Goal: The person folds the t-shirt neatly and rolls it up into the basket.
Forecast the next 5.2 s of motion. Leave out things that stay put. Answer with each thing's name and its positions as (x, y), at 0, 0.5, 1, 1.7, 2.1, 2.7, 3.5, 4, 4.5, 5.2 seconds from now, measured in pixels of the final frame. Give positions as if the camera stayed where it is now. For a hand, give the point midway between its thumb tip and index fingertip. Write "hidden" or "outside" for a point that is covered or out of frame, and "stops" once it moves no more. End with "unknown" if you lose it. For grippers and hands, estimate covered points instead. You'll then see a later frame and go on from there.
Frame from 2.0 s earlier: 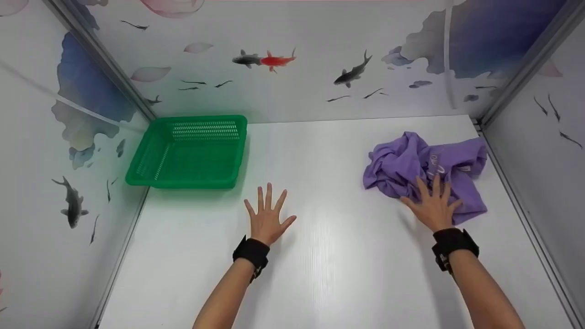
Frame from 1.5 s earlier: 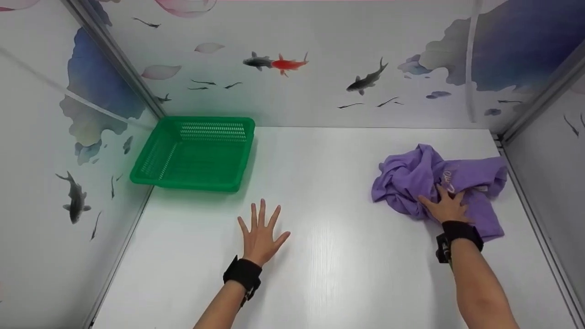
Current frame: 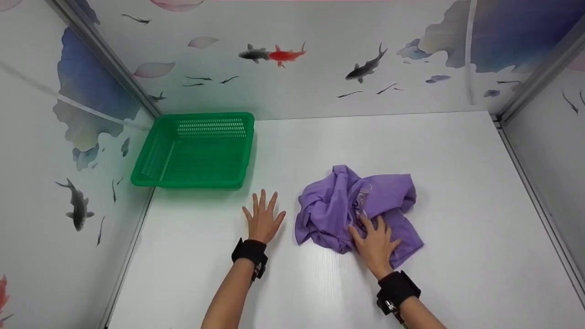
purple t-shirt: (355, 210) (353, 214) (356, 214) (360, 208) (362, 215) (366, 214) (359, 218) stops
left hand: (285, 203) (304, 195) (312, 199) (266, 188) (274, 208) (297, 188) (282, 211) (287, 200) (278, 195) (253, 199)
right hand: (360, 221) (409, 179) (406, 183) (462, 186) (462, 212) (449, 202) (441, 206) (448, 205) (444, 198) (452, 212)

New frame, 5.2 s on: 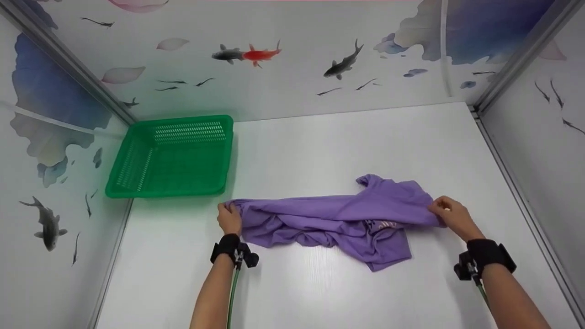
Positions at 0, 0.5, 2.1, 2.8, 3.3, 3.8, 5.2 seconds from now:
purple t-shirt: (343, 219) (342, 221) (346, 221) (345, 199) (346, 189) (345, 190) (346, 197)
left hand: (236, 204) (238, 212) (252, 204) (249, 154) (261, 131) (275, 186) (257, 236)

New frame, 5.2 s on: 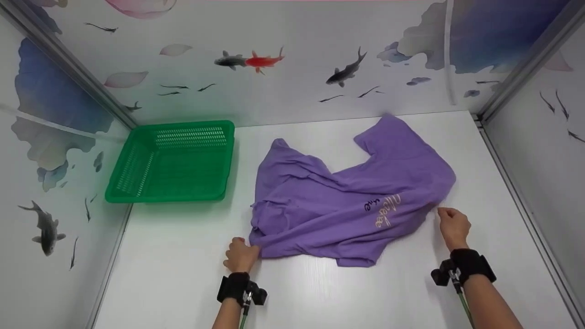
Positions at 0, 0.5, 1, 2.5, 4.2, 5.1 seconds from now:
purple t-shirt: (347, 206) (348, 205) (351, 210) (352, 214) (356, 232) (354, 227)
left hand: (257, 243) (264, 226) (244, 244) (245, 266) (240, 246) (293, 191)
right hand: (440, 210) (422, 221) (459, 228) (457, 249) (495, 253) (396, 188)

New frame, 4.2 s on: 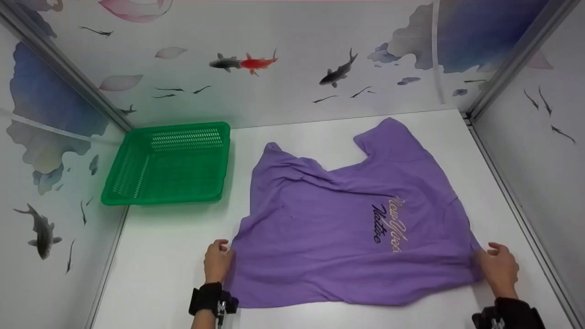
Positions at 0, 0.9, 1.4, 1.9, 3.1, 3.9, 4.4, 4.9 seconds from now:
purple t-shirt: (352, 228) (350, 225) (349, 217) (354, 211) (347, 204) stops
left hand: (238, 246) (289, 190) (276, 161) (281, 149) (257, 134) (256, 141) (279, 170) (276, 218)
right hand: (486, 245) (390, 185) (411, 163) (429, 150) (436, 140) (421, 128) (453, 170) (460, 224)

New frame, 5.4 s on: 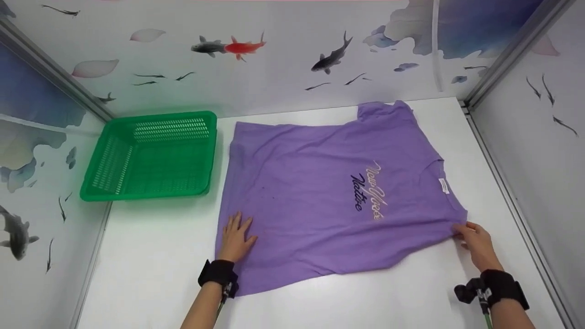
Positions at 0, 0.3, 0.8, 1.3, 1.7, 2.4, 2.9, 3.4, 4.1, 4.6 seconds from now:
left hand: (258, 228) (232, 252) (227, 273) (221, 265) (225, 274) (222, 277) (224, 277) (230, 287) (224, 247) (228, 223)
right hand: (460, 224) (448, 238) (445, 220) (462, 221) (448, 253) (463, 249) (463, 255) (455, 273) (463, 238) (455, 208)

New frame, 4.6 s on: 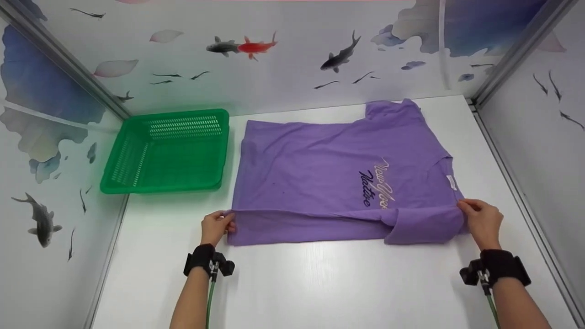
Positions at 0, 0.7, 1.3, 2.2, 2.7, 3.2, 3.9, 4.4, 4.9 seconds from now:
left hand: (239, 216) (247, 206) (300, 205) (393, 229) (397, 216) (382, 184) (377, 176) (318, 195) (239, 221)
right hand: (463, 202) (450, 200) (449, 221) (437, 236) (451, 218) (445, 177) (437, 164) (433, 197) (454, 216)

